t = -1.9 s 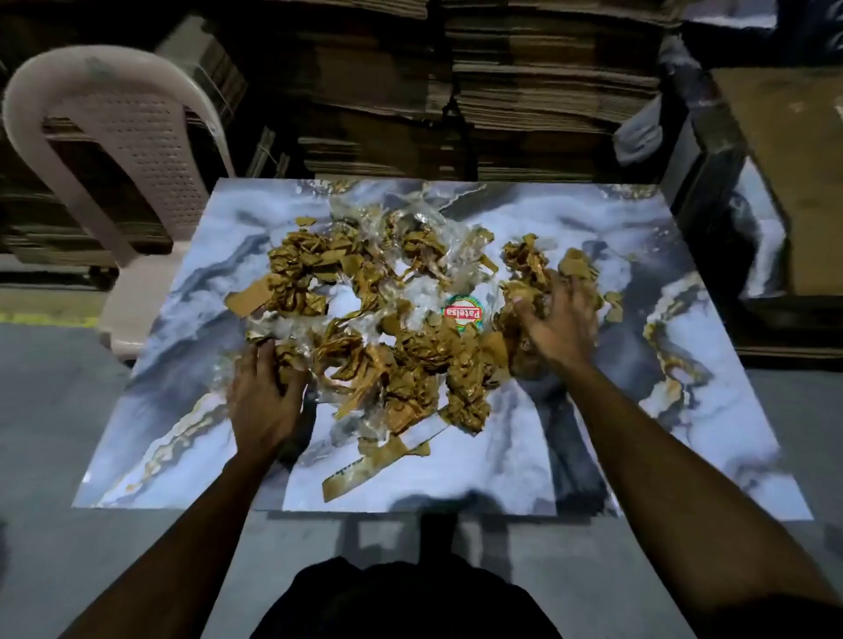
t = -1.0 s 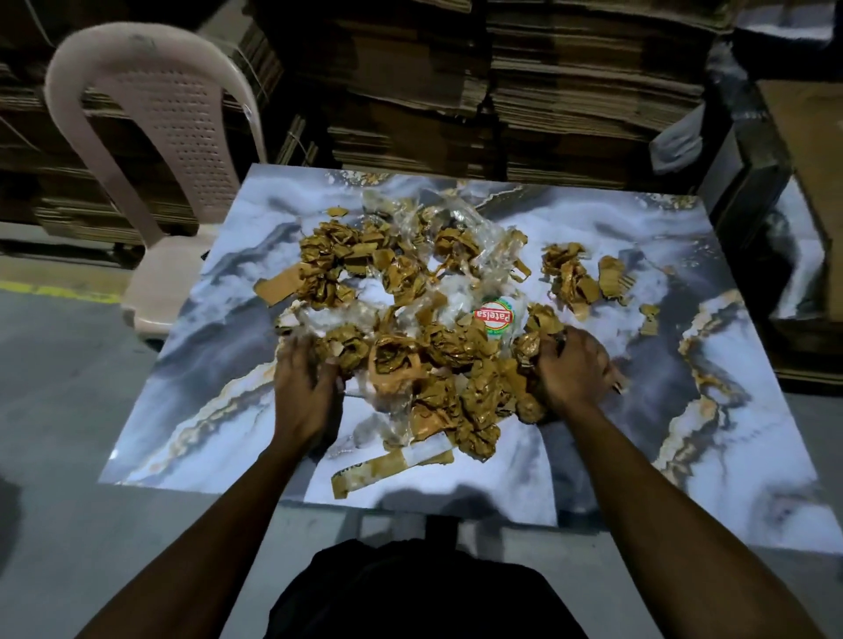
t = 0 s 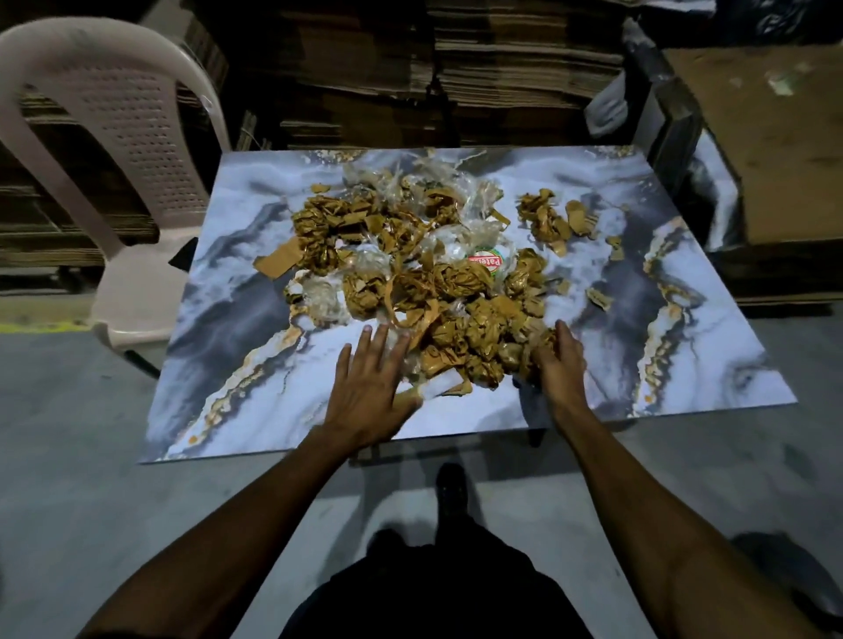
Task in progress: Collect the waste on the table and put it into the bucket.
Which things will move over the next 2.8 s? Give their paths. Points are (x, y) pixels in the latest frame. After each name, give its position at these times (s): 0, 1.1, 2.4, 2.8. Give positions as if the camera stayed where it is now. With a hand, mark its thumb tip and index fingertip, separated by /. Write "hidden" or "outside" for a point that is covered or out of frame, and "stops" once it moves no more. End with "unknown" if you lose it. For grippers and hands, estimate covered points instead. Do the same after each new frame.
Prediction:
bunch of crumpled brown tape: (461, 316) (451, 296) (485, 234) (528, 238)
left hand: (419, 394)/(402, 332) (413, 262)/(374, 272) (464, 206)/(452, 199) (531, 176)/(507, 182)
right hand: (533, 336)/(556, 321) (502, 273)/(521, 259) (496, 202)/(493, 197) (546, 189)/(549, 191)

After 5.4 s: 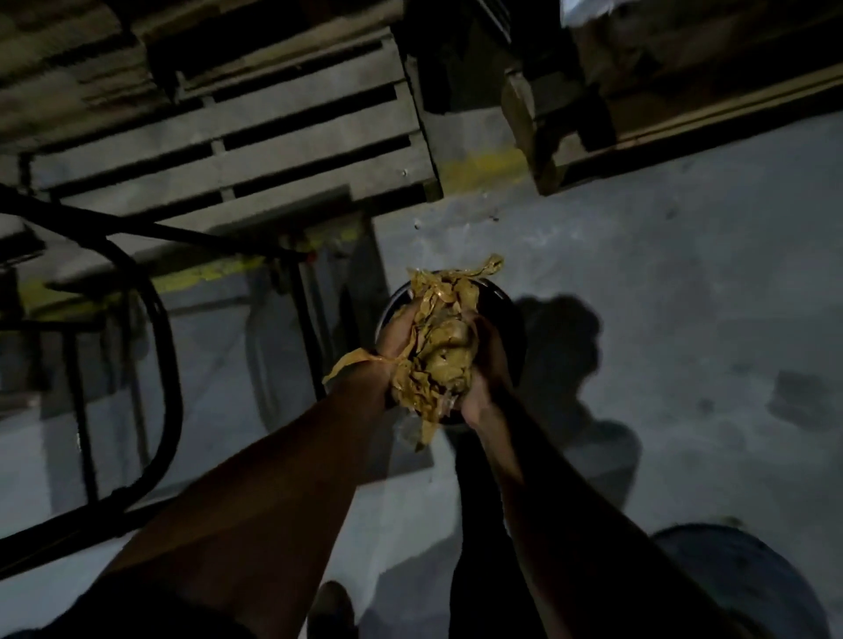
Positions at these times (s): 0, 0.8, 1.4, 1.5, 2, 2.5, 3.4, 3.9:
bunch of crumpled brown tape: hidden (441, 334) (455, 322) (455, 322) (455, 322) hidden hidden hidden

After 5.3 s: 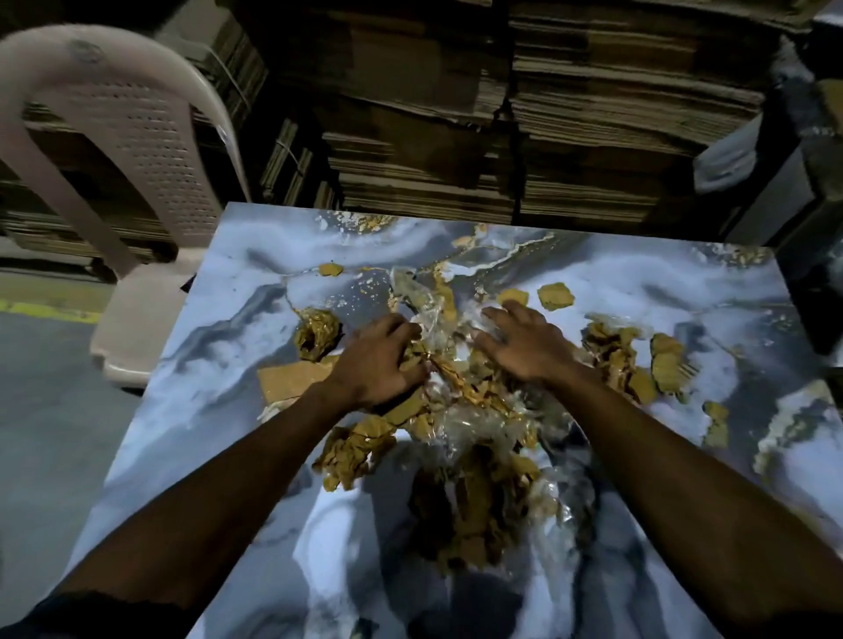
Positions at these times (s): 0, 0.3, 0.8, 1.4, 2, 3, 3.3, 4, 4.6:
bunch of clear plastic and brown scraps: (454, 375) (436, 396) (448, 399) (470, 421) (474, 402) (479, 376) (490, 376) (483, 387) (482, 374)
small bunch of cardboard scraps and plastic: (481, 494) (481, 494) (481, 494) (479, 491) (476, 441) (463, 475) (478, 489) (502, 512) (551, 573)
left hand: (430, 361)/(415, 327) (380, 321)/(363, 286) (381, 349)/(362, 308) outside/(475, 558) (438, 570)/(453, 515) (350, 427)/(336, 397) (317, 348)/(300, 321) (409, 351)/(390, 338) (471, 358)/(440, 334)
right hand: (474, 333)/(484, 306) (486, 365)/(502, 339) (536, 380)/(544, 354) (531, 610)/(548, 529) (537, 595)/(525, 544) (570, 495)/(594, 469) (697, 461)/(701, 448) (599, 358)/(588, 335) (534, 364)/(541, 339)

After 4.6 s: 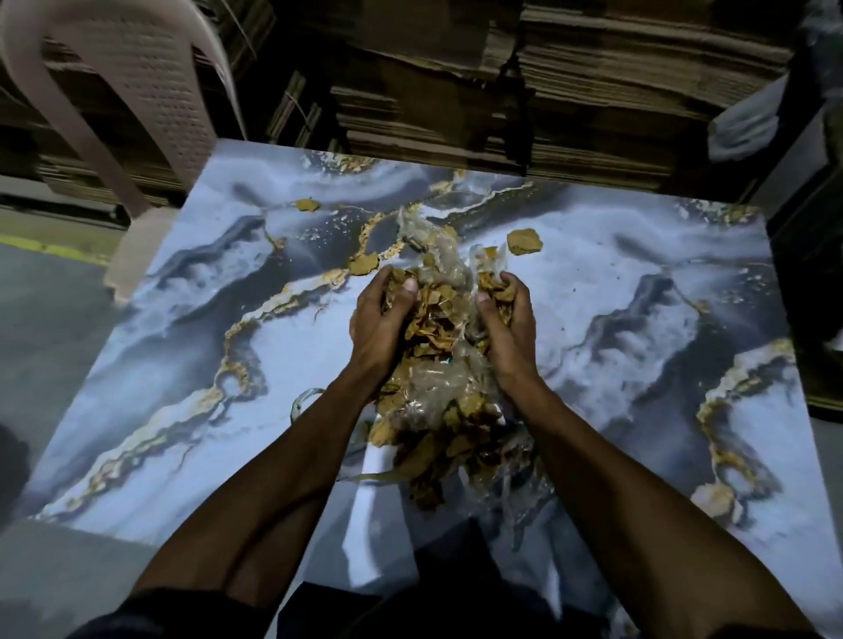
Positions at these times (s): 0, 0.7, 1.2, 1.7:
bunch of clear plastic and brown scraps: (441, 310) (453, 283) (507, 234) (591, 419)
left hand: (414, 278)/(396, 261) (441, 259)/(440, 256) (500, 204)/(488, 190) (601, 387)/(603, 370)
right hand: (478, 290)/(493, 272) (468, 262)/(471, 257) (535, 206)/(540, 193) (631, 402)/(633, 374)

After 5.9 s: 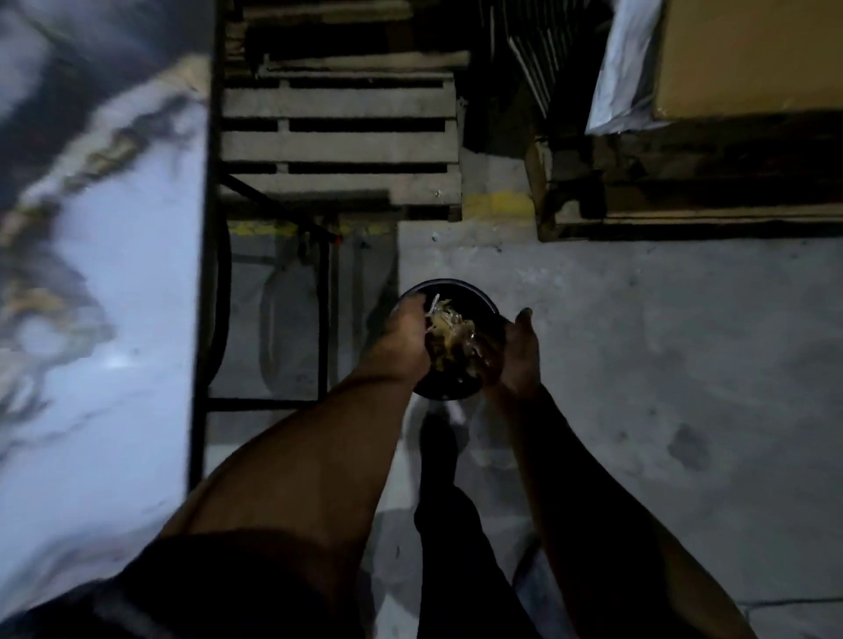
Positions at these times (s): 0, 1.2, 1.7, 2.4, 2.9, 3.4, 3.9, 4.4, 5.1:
left hand: (426, 292)/(448, 309) outside outside outside outside outside outside outside outside
right hand: (518, 313)/(477, 317) outside outside outside outside outside outside outside outside

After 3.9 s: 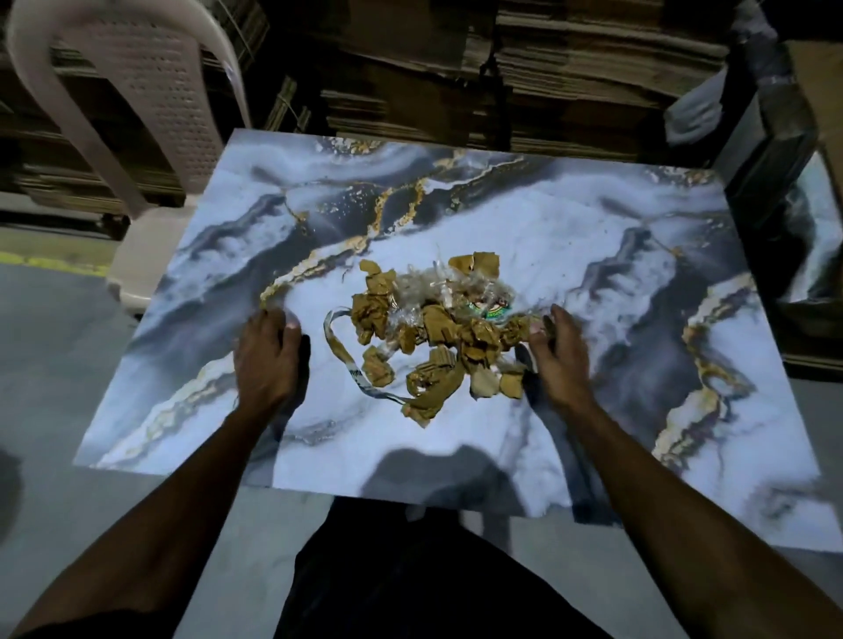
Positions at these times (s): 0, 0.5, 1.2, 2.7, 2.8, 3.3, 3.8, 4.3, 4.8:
small bunch of cardboard scraps and plastic: (435, 332) (432, 327) (442, 335) (455, 315) (462, 316) (519, 364) (595, 453) (832, 555) outside
left hand: (289, 322)/(285, 326) (368, 282)/(349, 251) (383, 311)/(363, 273) (450, 264)/(452, 257) (455, 267)/(457, 257) (509, 298)/(512, 283) (610, 378)/(604, 358) outside outside
right hand: (530, 325)/(548, 311) (489, 287)/(511, 261) (506, 304)/(517, 291) (457, 270)/(450, 257) (461, 272)/(455, 259) (515, 302)/(510, 289) (612, 391)/(607, 369) outside outside

